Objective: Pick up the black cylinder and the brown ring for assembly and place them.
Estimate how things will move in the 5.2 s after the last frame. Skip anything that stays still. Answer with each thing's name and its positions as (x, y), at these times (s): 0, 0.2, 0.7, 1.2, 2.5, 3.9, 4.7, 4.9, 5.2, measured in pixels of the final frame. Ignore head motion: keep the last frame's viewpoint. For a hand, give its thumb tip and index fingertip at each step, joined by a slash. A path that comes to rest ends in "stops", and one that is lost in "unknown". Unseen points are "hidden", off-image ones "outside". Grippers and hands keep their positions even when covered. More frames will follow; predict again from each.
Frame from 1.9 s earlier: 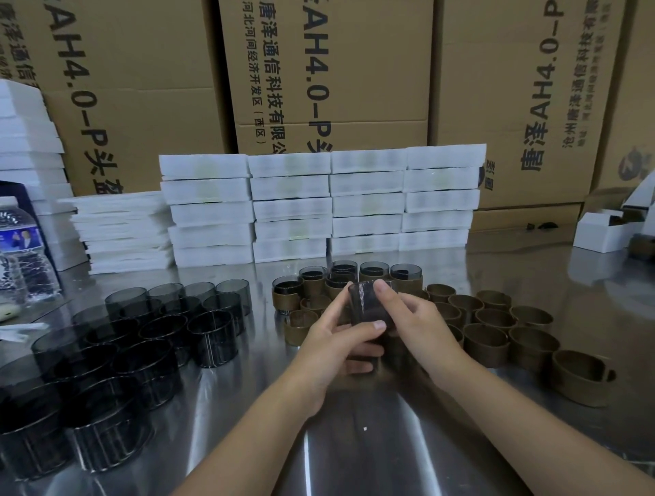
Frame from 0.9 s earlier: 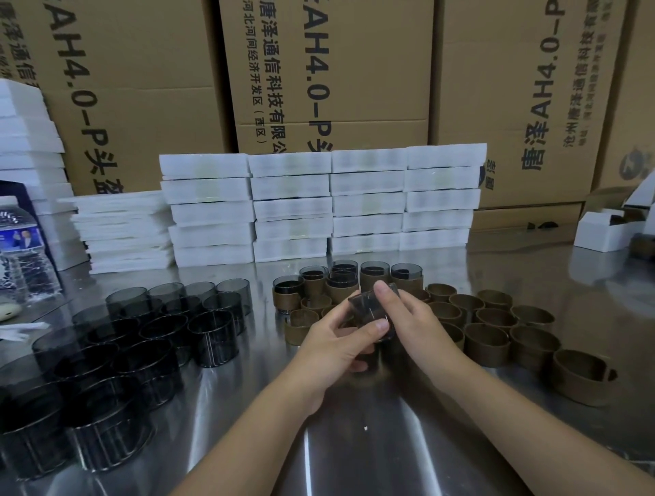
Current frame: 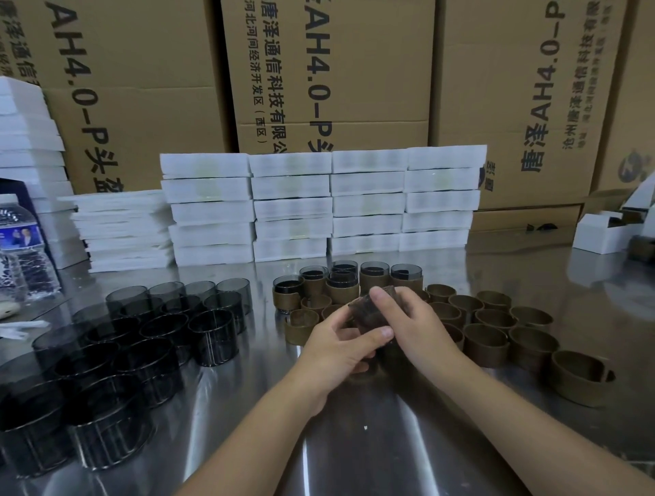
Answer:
smoky black glass cylinder: hidden hidden (380, 311) (380, 314) (375, 309) (385, 317) (362, 304) (357, 303) (372, 307)

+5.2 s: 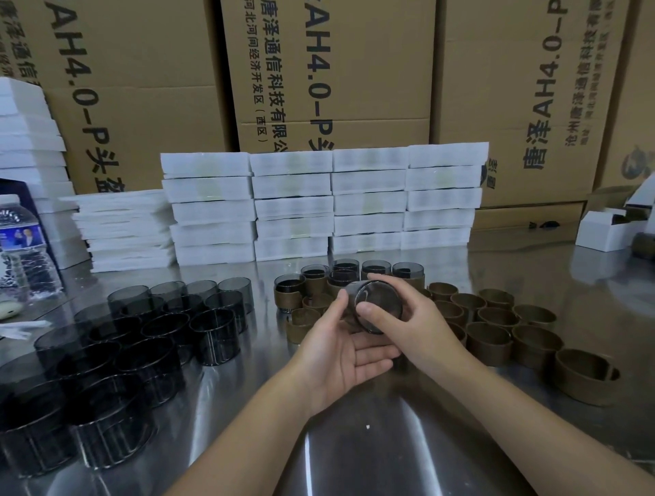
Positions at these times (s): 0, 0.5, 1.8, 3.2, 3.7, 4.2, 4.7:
smoky black glass cylinder: (374, 306) (380, 308) (379, 314) (309, 294) (335, 309) (362, 304) (354, 296)
brown ring sleeve: hidden hidden hidden (382, 326) (375, 299) (377, 304) (357, 290)
left hand: (351, 289)/(391, 323) (362, 296)/(392, 334) (389, 315)/(397, 323) (300, 281)/(306, 281) (342, 294)/(340, 276) (368, 287)/(359, 283) (362, 303)/(343, 279)
right hand: (357, 308)/(362, 274) (369, 295)/(369, 281) (390, 275)/(377, 296) (344, 332)/(377, 340) (345, 320)/(383, 269) (350, 325)/(366, 272) (361, 305)/(363, 269)

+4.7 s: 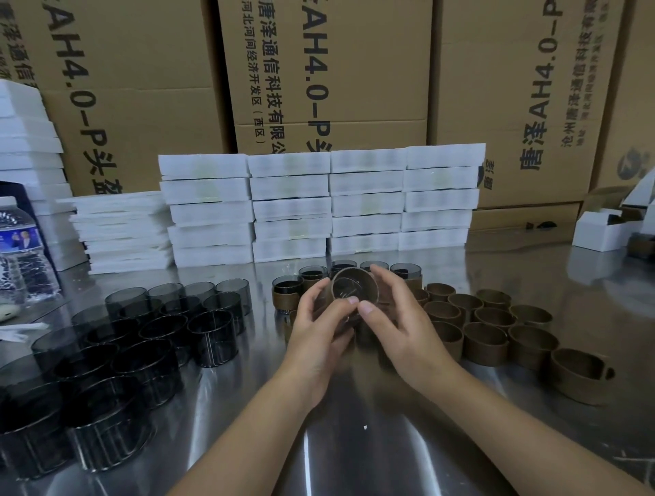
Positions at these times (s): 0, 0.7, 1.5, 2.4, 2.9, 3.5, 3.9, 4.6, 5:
smoky black glass cylinder: (351, 297) (353, 306) (349, 306) (360, 305) (362, 304) (362, 311) (355, 322) stops
brown ring sleeve: (354, 291) (356, 306) (347, 307) (357, 317) (358, 321) (361, 326) (356, 338) stops
left hand: (359, 304)/(340, 280) (389, 321)/(351, 276) (364, 310)/(345, 280) (353, 288)/(355, 281) (345, 284)/(357, 285) (333, 281)/(365, 295) (324, 285)/(358, 306) (334, 286)/(356, 301) (336, 287)/(355, 301)
right hand: (358, 306)/(360, 270) (375, 296)/(358, 277) (369, 305)/(366, 272) (383, 275)/(347, 291) (382, 274)/(348, 287) (375, 279)/(353, 301) (367, 285)/(346, 305) stops

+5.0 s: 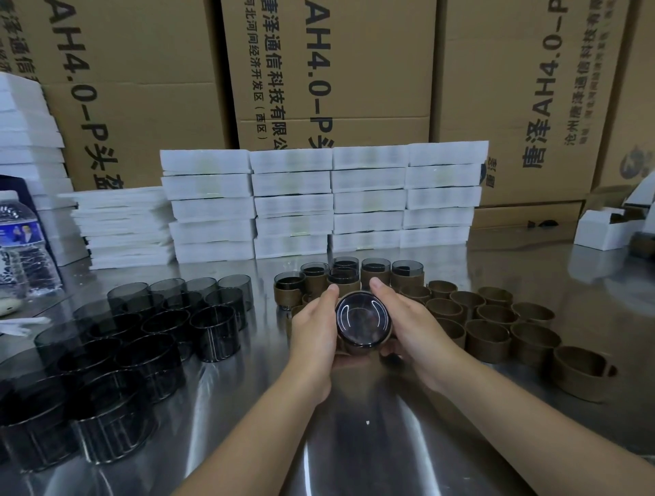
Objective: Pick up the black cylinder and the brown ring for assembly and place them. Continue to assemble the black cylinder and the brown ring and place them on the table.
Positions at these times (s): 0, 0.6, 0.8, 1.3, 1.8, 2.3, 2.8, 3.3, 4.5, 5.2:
smoky black glass cylinder: (362, 320) (363, 322) (364, 324) (372, 320) (356, 298) (289, 283) (282, 315) (284, 314) (278, 307) (278, 307)
brown ring sleeve: (361, 336) (362, 337) (364, 335) (373, 322) (361, 308) (297, 295) (286, 324) (287, 323) (279, 316) (279, 316)
smoky black glass cylinder: (215, 333) (215, 333) (215, 333) (215, 333) (215, 333) (215, 333) (215, 333) (215, 333) (213, 326) (229, 326)
left hand: (339, 283)/(358, 297) (343, 288)/(357, 303) (343, 291)/(356, 302) (349, 286)/(364, 299) (375, 292)/(337, 279) (321, 298)/(270, 271) (294, 333)/(260, 305) (295, 328)/(253, 304) (256, 338)/(226, 315) (250, 334)/(195, 327)
right hand: (367, 277)/(349, 298) (366, 281)/(347, 311) (366, 282)/(350, 316) (374, 274)/(358, 284) (364, 290)/(371, 275) (390, 272)/(381, 273) (380, 281)/(371, 281) (376, 285)/(366, 286) (357, 303)/(346, 318) (356, 308)/(345, 322)

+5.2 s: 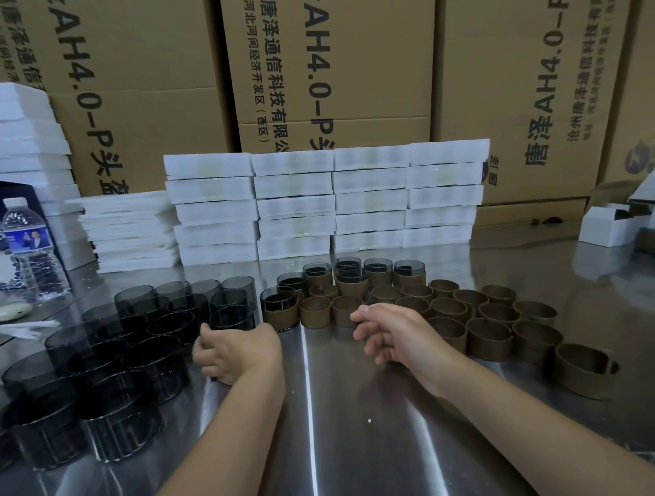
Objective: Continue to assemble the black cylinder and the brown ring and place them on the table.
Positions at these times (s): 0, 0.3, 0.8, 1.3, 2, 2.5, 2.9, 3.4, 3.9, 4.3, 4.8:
smoky black glass cylinder: (232, 327) (237, 324) (236, 310) (338, 296) (344, 307) (345, 312) (364, 320) (370, 320) (372, 328) (360, 315) (351, 309)
left hand: (253, 335)/(200, 328) (263, 331)/(204, 325) (266, 300)/(214, 310) (369, 306)/(324, 262) (385, 339)/(348, 281) (366, 345)/(352, 297) (386, 353)/(368, 299) (391, 362)/(378, 303) (400, 356)/(381, 299) (384, 342)/(369, 291) (380, 337)/(352, 290)
right hand: (356, 308)/(347, 321) (357, 309)/(347, 321) (354, 311)/(346, 324) (364, 288)/(355, 294) (363, 298)/(351, 301) (347, 332)/(343, 303) (335, 339)/(346, 307) (343, 330)/(350, 310) (362, 294)/(352, 305) (374, 287)/(351, 292) (367, 302)/(351, 291)

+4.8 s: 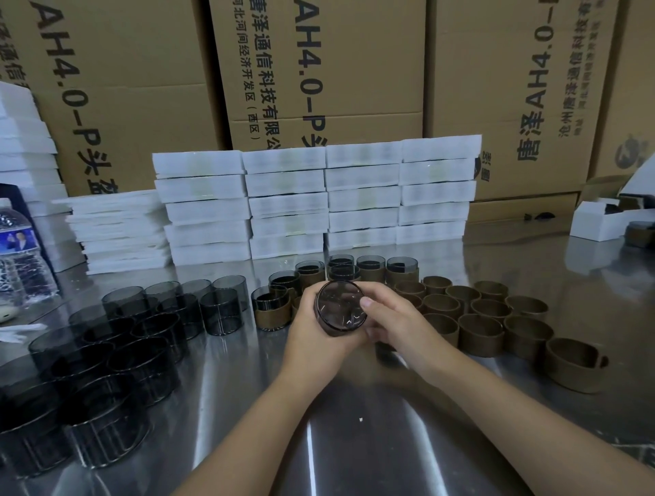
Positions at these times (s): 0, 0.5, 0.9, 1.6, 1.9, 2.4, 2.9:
smoky black glass cylinder: (341, 307) (336, 303) (354, 303) (365, 303) (365, 305) (372, 298) (374, 299)
left hand: (371, 334)/(343, 288) (364, 323)/(323, 291) (382, 331)/(349, 278) (388, 314)/(365, 278) (397, 324)/(379, 289) (386, 324)/(370, 279) (381, 324)/(379, 281)
right hand: (358, 300)/(341, 289) (333, 316)/(336, 292) (343, 302)/(351, 289) (367, 273)/(345, 294) (368, 275)/(345, 298) (372, 279)/(362, 290) (376, 263)/(343, 291)

